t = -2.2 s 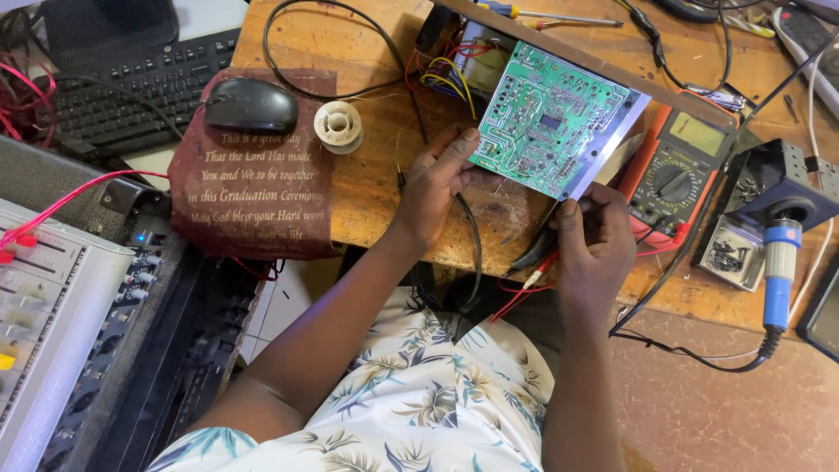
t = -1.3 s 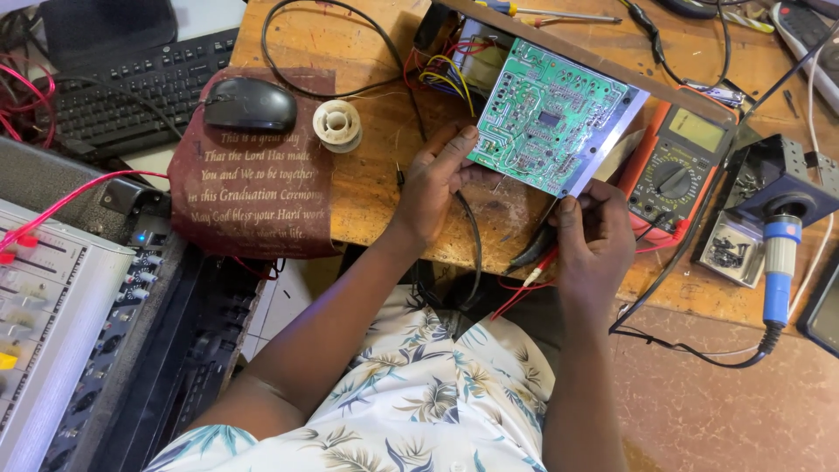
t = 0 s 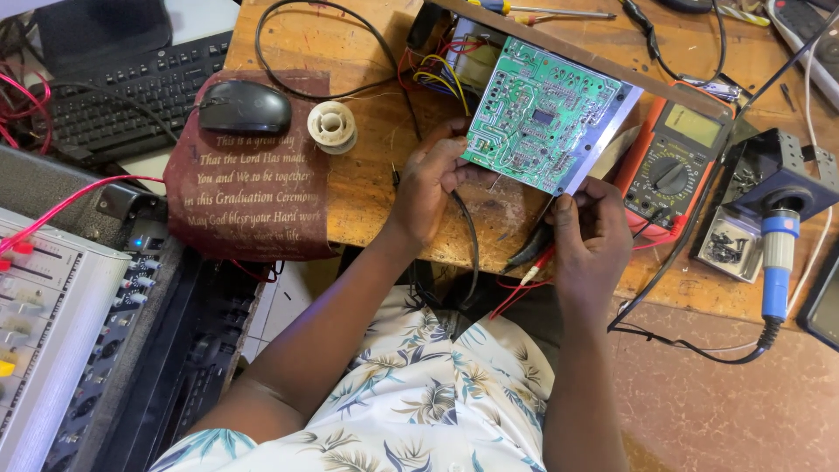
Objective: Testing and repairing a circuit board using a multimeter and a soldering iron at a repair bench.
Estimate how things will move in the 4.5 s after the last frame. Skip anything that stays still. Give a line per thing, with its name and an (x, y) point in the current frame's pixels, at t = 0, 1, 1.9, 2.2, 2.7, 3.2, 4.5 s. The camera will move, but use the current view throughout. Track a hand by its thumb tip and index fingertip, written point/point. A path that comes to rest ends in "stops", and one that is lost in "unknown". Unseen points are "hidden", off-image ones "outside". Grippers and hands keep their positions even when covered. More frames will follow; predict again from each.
left hand: (464, 142)/(479, 126) (462, 167)/(481, 126) (461, 163)/(482, 124) (464, 168)/(481, 129) (467, 166)/(480, 128) (468, 149)/(480, 125) (469, 146)/(480, 127)

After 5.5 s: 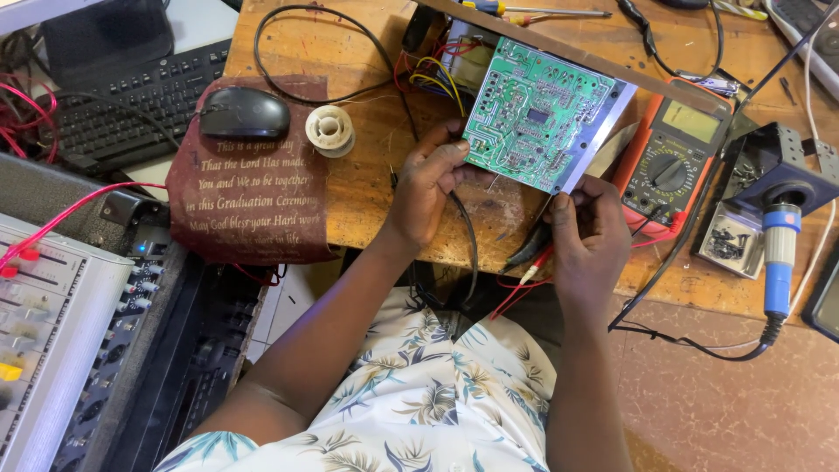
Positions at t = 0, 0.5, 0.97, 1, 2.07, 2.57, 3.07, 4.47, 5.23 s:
black multimeter probe with white tape: (393, 177) (393, 177) (402, 224) (403, 222) (445, 273) (619, 191) (615, 174) (634, 160) (636, 157)
left hand: (465, 147)/(475, 125) (466, 147)/(468, 120) (405, 170)/(407, 159) (399, 176)/(401, 166) (433, 274)/(433, 266) (458, 96)/(454, 110) (578, 69)/(548, 74) (546, 56)/(556, 52) (551, 58)/(561, 47)
right hand: (568, 194)/(570, 191) (567, 196)/(571, 189) (575, 194)/(585, 182) (579, 195)/(589, 182) (444, 274)/(443, 233) (612, 177)/(613, 168) (598, 154)/(599, 149) (605, 115)/(616, 121) (606, 114)/(613, 121)

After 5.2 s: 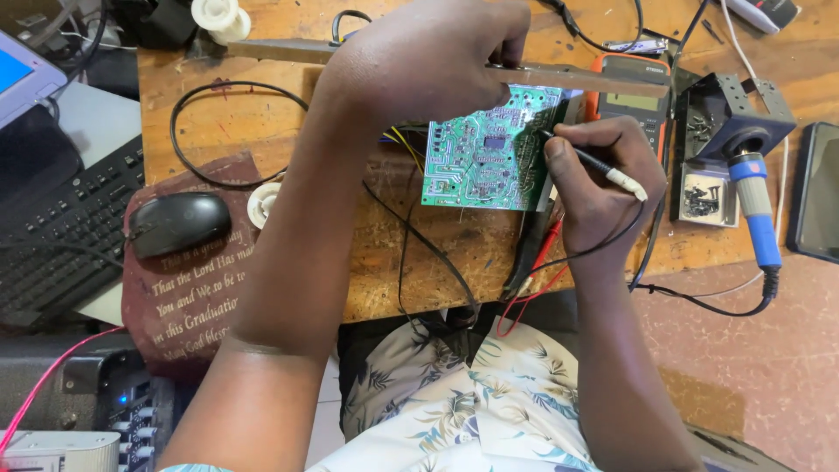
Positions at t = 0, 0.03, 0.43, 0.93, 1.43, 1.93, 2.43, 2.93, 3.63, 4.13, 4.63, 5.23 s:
black multimeter probe with white tape: (596, 163) (595, 162) (595, 161) (595, 158) (600, 155) (597, 154) (559, 164) (565, 165) (562, 170) (572, 183) (574, 191) (569, 274)
left hand: (481, 87)/(488, 74) (482, 86)/(490, 72) (480, 85)/(487, 71) (484, 85)/(489, 71) (483, 87)/(487, 70) (483, 86)/(485, 70) (478, 86)/(489, 70) (482, 81)/(491, 70) (482, 79)/(489, 69) (482, 81)/(491, 68) (481, 89)/(493, 68) (495, 110)/(501, 79)
right hand: (556, 136)/(564, 138) (556, 136)/(564, 137) (555, 137)/(564, 136) (552, 135)/(560, 136) (557, 132)/(566, 133) (553, 132)/(562, 132) (525, 142)/(534, 133) (526, 143)/(532, 139) (526, 148)/(533, 147) (535, 160)/(541, 161) (532, 171)/(542, 170) (559, 242)/(544, 233)

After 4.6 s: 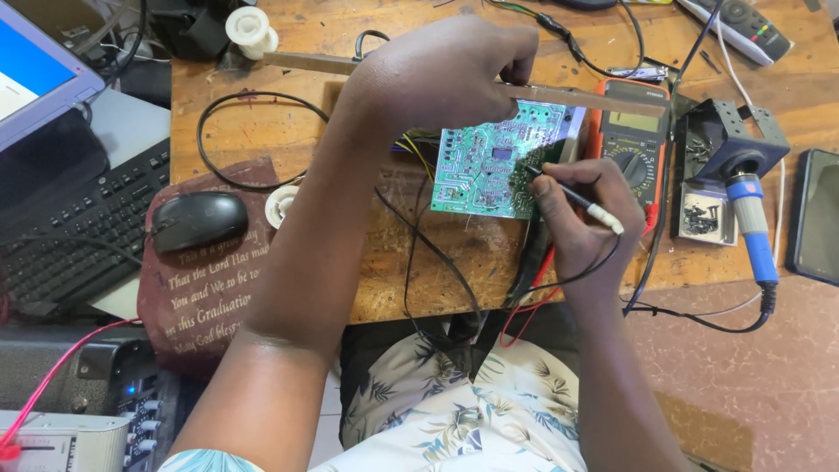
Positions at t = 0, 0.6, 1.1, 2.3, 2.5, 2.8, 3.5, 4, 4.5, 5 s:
black multimeter probe with white tape: (578, 199) (572, 282) (565, 284) (566, 337) (562, 368) (564, 372) (564, 269) (569, 254) (505, 322) (362, 293)
left hand: (493, 104)/(505, 85) (505, 123)/(512, 96) (526, 123)/(516, 89) (365, 340)/(377, 324) (369, 371)/(379, 349) (369, 379)/(380, 356) (369, 280)/(380, 274) (363, 264)/(373, 261) (505, 352)/(487, 281) (368, 287)/(386, 255)
right hand: (539, 180)/(548, 180) (563, 251)/(549, 242) (565, 256)/(552, 247) (560, 299)/(547, 283) (521, 368)/(545, 319) (561, 343)/(550, 328) (554, 249)/(546, 240) (556, 237)/(548, 226) (487, 319)/(491, 302) (578, 315)/(568, 280)

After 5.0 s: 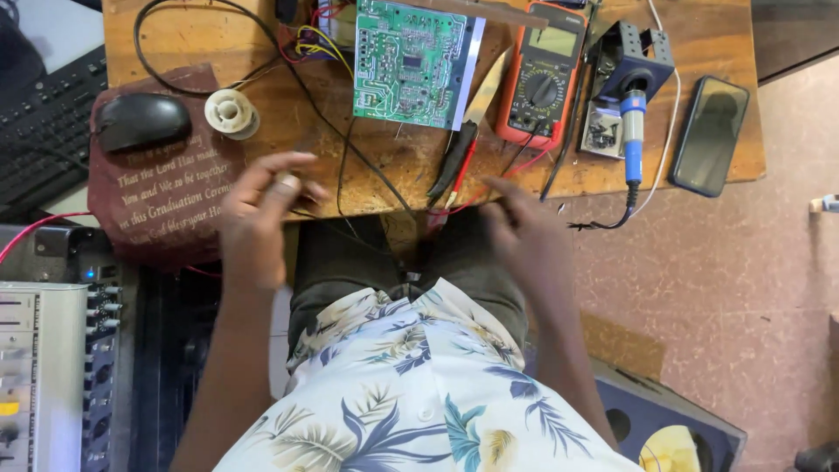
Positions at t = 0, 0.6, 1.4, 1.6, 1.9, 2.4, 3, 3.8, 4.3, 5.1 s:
black multimeter probe with white tape: (291, 187) (298, 153) (293, 168) stops
blue and grey soldering iron: (633, 123) (633, 123) (649, 155) (662, 150) (664, 143) (590, 156) (481, 176) (461, 165) stops
left hand: (297, 182)/(313, 156) (318, 185)/(308, 135) (311, 189)/(299, 167) (312, 191)/(299, 167) (308, 193)/(295, 168) (297, 183)/(285, 155) (361, 157)/(344, 100) (360, 151)/(346, 91) stops
right hand: (483, 216)/(477, 187) (573, 190)/(560, 175) (657, 180)/(649, 148) (680, 173)/(670, 153) (681, 157)/(676, 152) unknown

